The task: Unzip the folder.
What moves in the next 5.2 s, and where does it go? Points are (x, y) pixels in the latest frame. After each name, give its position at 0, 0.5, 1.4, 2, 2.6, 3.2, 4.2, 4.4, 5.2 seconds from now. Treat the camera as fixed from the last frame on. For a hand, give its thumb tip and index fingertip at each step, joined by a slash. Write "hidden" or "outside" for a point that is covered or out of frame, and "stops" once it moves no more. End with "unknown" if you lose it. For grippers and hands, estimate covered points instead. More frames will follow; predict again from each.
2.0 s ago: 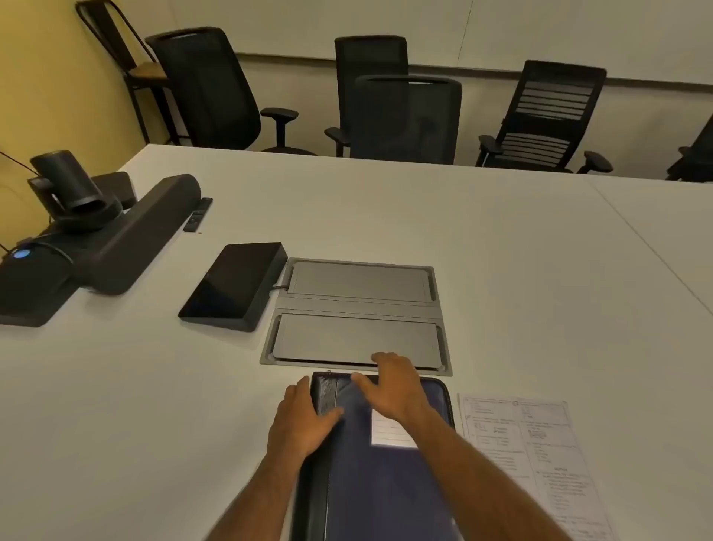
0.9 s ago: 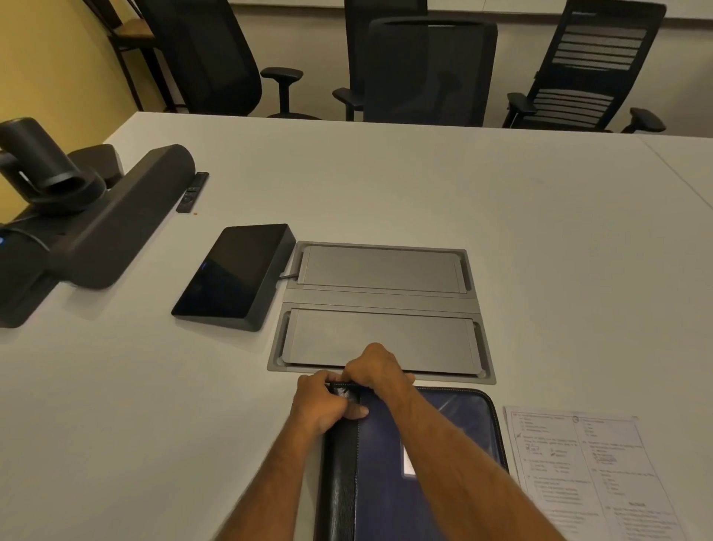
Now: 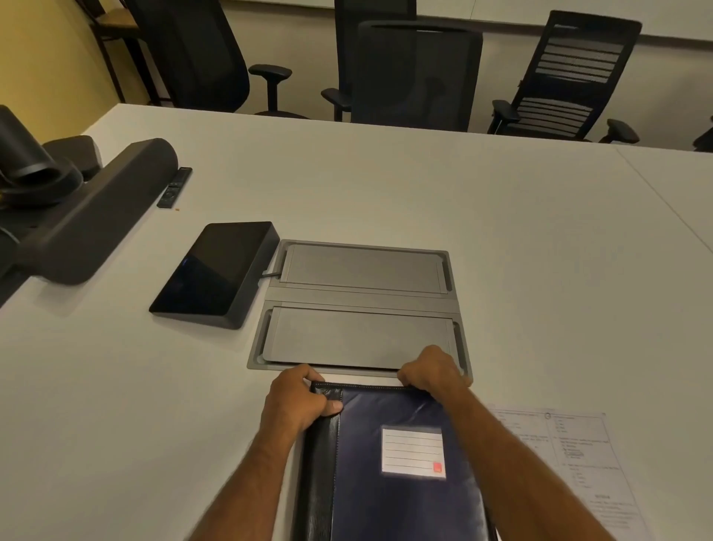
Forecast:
navy blue zippered folder: (392, 485) (392, 487) (389, 491) (390, 496) (389, 497) (393, 507) (392, 520) (392, 521) (393, 532)
left hand: (341, 408)/(323, 385) (342, 405)/(323, 384) (422, 448)/(419, 380) (421, 447)/(417, 379) (421, 448)/(416, 381) (412, 456)/(417, 411) outside/(445, 497) outside/(443, 496) outside/(431, 499)
right hand: (403, 376)/(417, 373) (460, 389)/(471, 389) (481, 414)/(483, 415) (491, 451)/(488, 451) (508, 532)/(499, 529) outside/(498, 540) outside outside outside

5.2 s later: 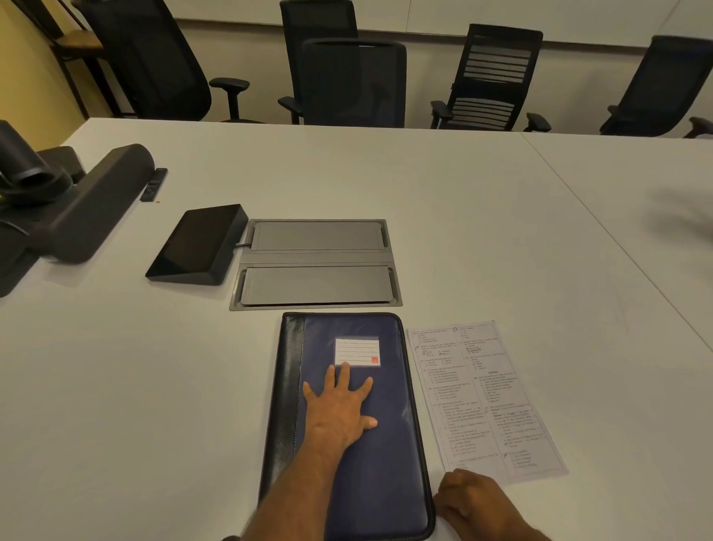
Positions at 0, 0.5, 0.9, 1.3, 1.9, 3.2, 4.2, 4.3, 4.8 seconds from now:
navy blue zippered folder: (345, 405) (347, 411) (346, 413) (344, 415) (345, 416) (340, 417) stops
left hand: (374, 419)/(368, 373) (357, 475)/(358, 418) outside/(355, 451) outside/(355, 453) outside/(355, 455) outside/(352, 455) outside/(352, 454) outside/(352, 453) outside/(352, 459)
right hand: (433, 514)/(431, 511) (438, 521)/(434, 513) (441, 527)/(438, 521) (439, 520)/(438, 518) outside outside outside outside outside

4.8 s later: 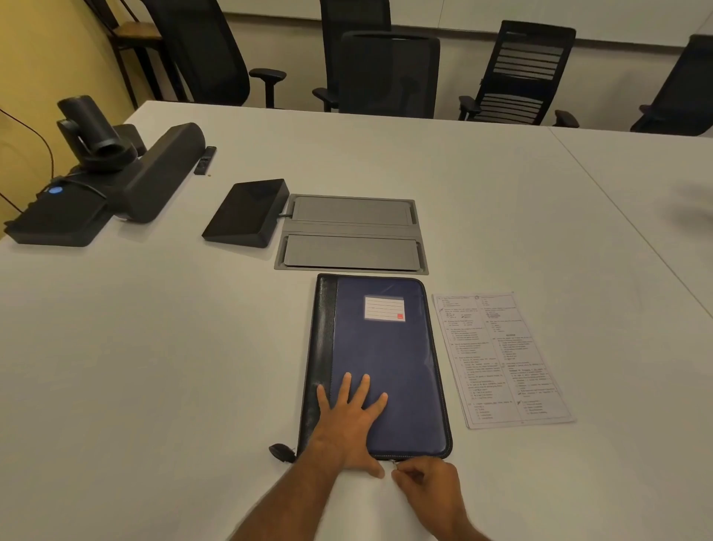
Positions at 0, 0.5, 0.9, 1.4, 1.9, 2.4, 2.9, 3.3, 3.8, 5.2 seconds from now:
left hand: (384, 470)/(383, 392) (396, 456)/(375, 473) (397, 472)/(396, 485) (405, 467)/(395, 485) (393, 465)/(388, 485) (421, 464)/(407, 486) (396, 462)/(392, 478) (363, 464)/(360, 483) (322, 472)/(320, 482) (295, 487)/(292, 488)
right hand: (392, 480)/(393, 475) (397, 476)/(392, 475) (411, 478)/(410, 479) (446, 443)/(445, 457) (452, 439)/(448, 451) stops

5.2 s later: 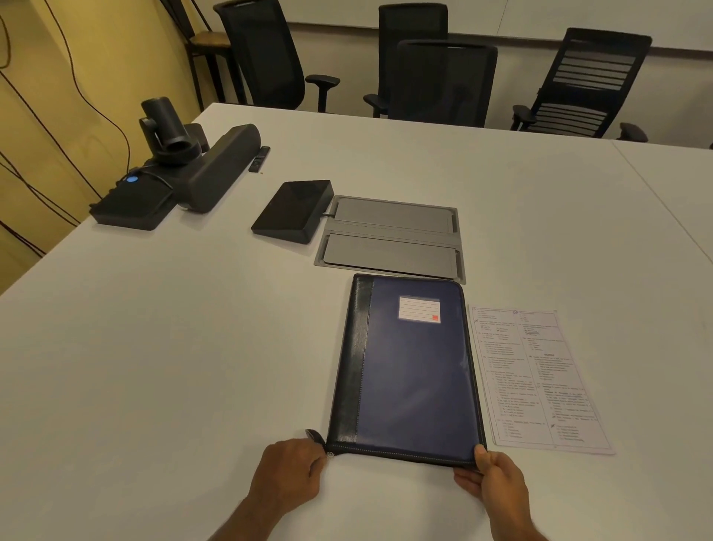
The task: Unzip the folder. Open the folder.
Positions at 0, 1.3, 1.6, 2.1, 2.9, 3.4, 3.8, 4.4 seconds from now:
navy blue zippered folder: (408, 361) (407, 353) (397, 352) (378, 358) (334, 359) (334, 362) (333, 358) (335, 348)
left hand: (317, 474)/(313, 474) (388, 375)/(372, 381) (447, 338)/(411, 296) (370, 316)/(365, 281) (224, 368)/(222, 334) (235, 390)/(234, 348) (247, 355)/(245, 338) (473, 356)/(458, 340)
right hand: (477, 449)/(473, 463) (469, 425)/(472, 433) (415, 407)/(419, 399) (427, 459)/(448, 396) (429, 454)/(436, 411) (428, 455)/(435, 405) (442, 439)/(452, 393) (545, 390)/(584, 395)

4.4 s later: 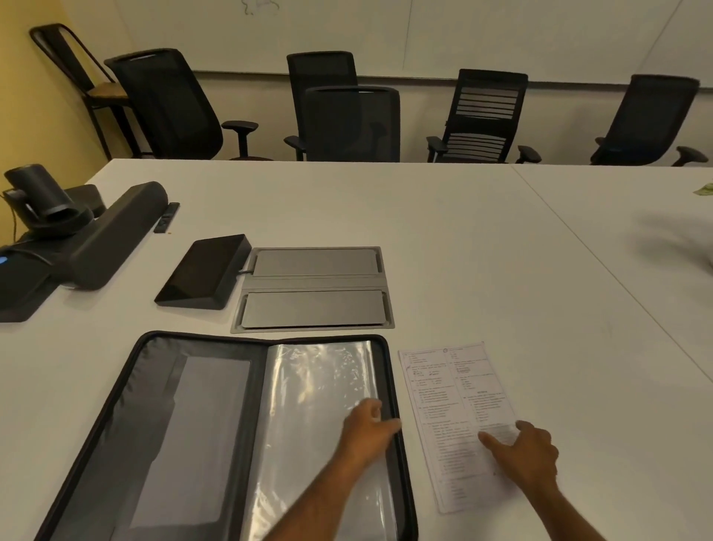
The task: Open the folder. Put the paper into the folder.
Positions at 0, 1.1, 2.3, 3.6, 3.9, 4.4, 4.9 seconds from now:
printed paper sheet: (468, 421) (466, 419) (473, 420) (478, 379) (460, 405) (479, 408) (516, 366)
left hand: (400, 422)/(385, 403) (431, 479)/(424, 432) (430, 484)/(425, 434) (415, 373)/(422, 378) (403, 376)/(408, 384) (403, 370)/(402, 371) (411, 468)/(391, 406)
right hand: (480, 437)/(518, 432) (486, 444)/(505, 439) (509, 416)/(501, 409) (496, 385)/(531, 354) (506, 368)/(518, 315) (522, 381)/(531, 388) (564, 375)/(569, 372)

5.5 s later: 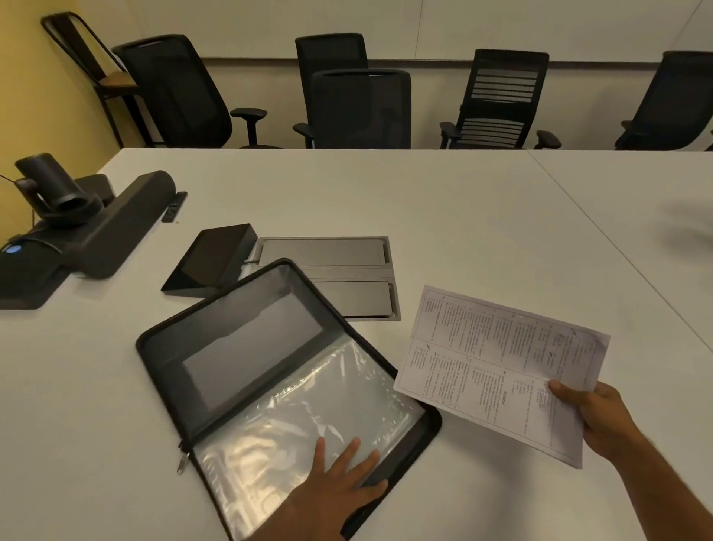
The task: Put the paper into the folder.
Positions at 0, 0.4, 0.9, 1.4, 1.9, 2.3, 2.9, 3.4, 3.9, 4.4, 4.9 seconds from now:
navy blue zippered folder: (278, 385) (309, 364) (311, 360) (312, 359) stops
printed paper sheet: (498, 368) (493, 399) (498, 421) (511, 421) (502, 423) (511, 418) (478, 436) (475, 435) (477, 421) (478, 415) (465, 417)
left hand: outside/(366, 490) (280, 530)/(341, 509) (359, 496)/(358, 454) (353, 459)/(355, 457) (361, 449)/(349, 456) (361, 446)/(344, 454) (378, 464)/(357, 448) (402, 418)/(398, 382) (396, 401)/(390, 371) (398, 398)/(392, 365) (409, 427)/(401, 366)
right hand: (552, 390)/(552, 376) (548, 418)/(548, 404) (554, 441)/(555, 429) (569, 450)/(571, 438) (555, 452)/(558, 438) (565, 453)/(568, 439) (540, 458)/(531, 445) (524, 452)/(520, 445) (530, 429)/(523, 427) (530, 416)/(520, 413) (505, 416)/(503, 410)

